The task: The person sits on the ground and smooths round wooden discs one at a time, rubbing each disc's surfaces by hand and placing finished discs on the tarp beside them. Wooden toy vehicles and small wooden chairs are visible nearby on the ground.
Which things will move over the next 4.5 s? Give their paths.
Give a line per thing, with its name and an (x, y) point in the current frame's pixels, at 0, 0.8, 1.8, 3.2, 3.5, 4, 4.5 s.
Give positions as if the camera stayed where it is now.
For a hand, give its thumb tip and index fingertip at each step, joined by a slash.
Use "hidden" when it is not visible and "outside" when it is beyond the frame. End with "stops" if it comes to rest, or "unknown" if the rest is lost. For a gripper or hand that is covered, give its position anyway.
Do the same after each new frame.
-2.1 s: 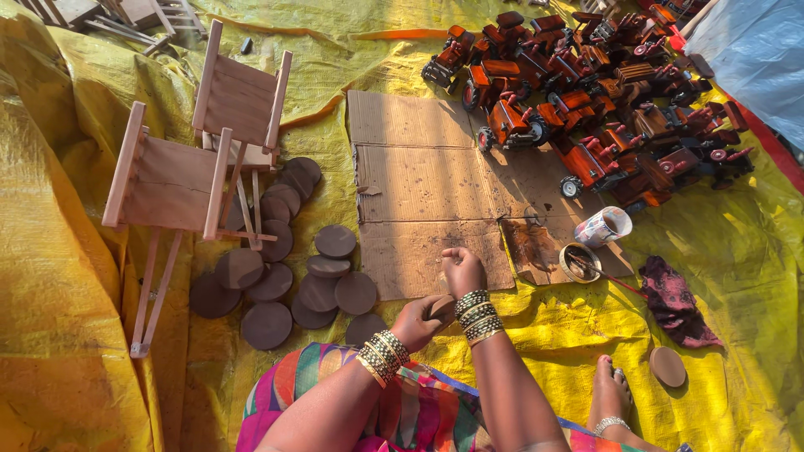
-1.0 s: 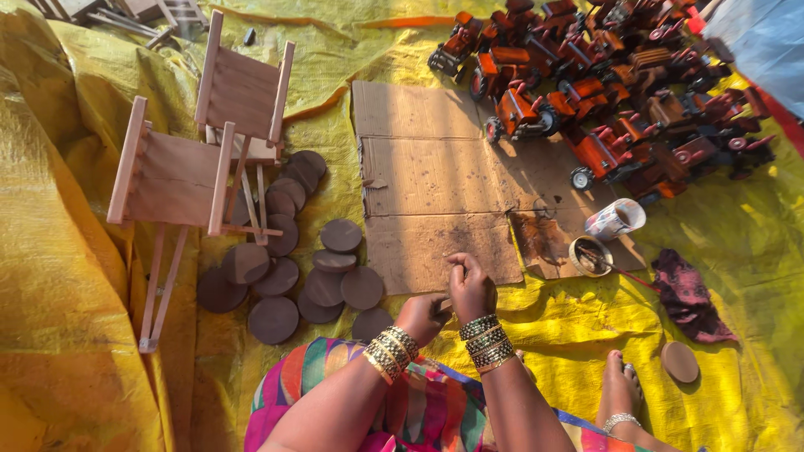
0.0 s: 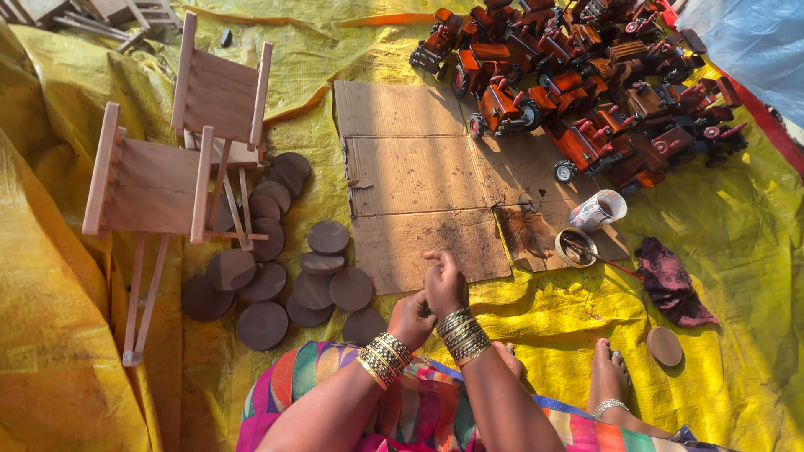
round brown wooden disc: (425, 306) (430, 320) (443, 309) (441, 308) (424, 316) (437, 310) (449, 315)
left hand: (438, 313)/(436, 302) (441, 321)/(435, 315) (447, 320)/(447, 308) (449, 322)/(451, 306) (438, 320)/(439, 308) (441, 320)/(445, 306) (449, 327)/(456, 306)
right hand: (435, 265)/(429, 256) (436, 273)/(431, 265) (453, 270)/(441, 263) (458, 270)/(448, 263) (438, 273)/(429, 265) (446, 276)/(435, 269) (442, 293)/(427, 280)

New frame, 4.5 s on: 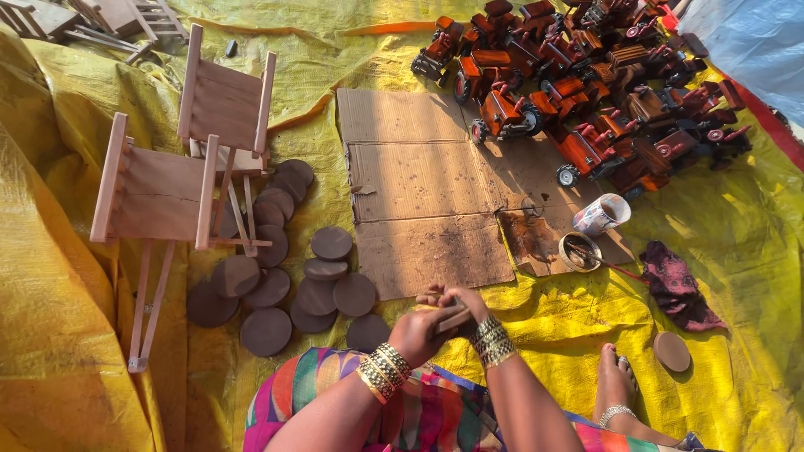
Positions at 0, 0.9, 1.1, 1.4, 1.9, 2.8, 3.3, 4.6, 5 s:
round brown wooden disc: (452, 320) (448, 319) (454, 321) (442, 321) (456, 323) (432, 325) (450, 323) (429, 287) (415, 298)
left hand: (453, 332)/(459, 311) (451, 331)/(453, 315) (456, 332)/(462, 313) (450, 329)/(450, 314) (450, 331)/(461, 314) (442, 329)/(441, 319) (454, 334)/(462, 313) (405, 277)/(443, 279) (387, 266)/(419, 257)
right hand: (445, 298)/(431, 285) (450, 288)/(439, 279) (454, 297)/(442, 284) (452, 278)/(443, 269) (456, 296)/(447, 282) (447, 288)/(435, 279) (448, 302)/(434, 288) (425, 279)/(440, 258) (429, 280)/(437, 262)

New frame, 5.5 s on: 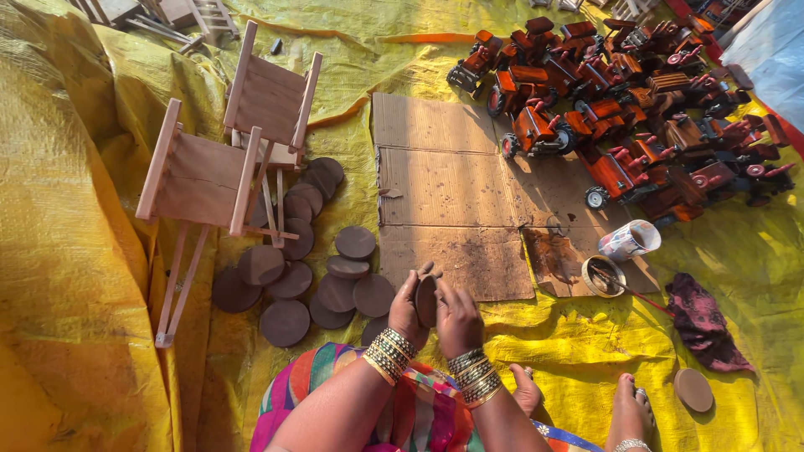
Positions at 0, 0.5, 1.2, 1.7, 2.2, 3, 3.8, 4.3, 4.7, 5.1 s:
round brown wooden disc: (426, 301) (422, 297) (419, 296) (422, 287) (419, 286) (419, 300) stops
right hand: (433, 297)/(437, 283) (429, 307)/(429, 283) (425, 308)/(423, 286) stops

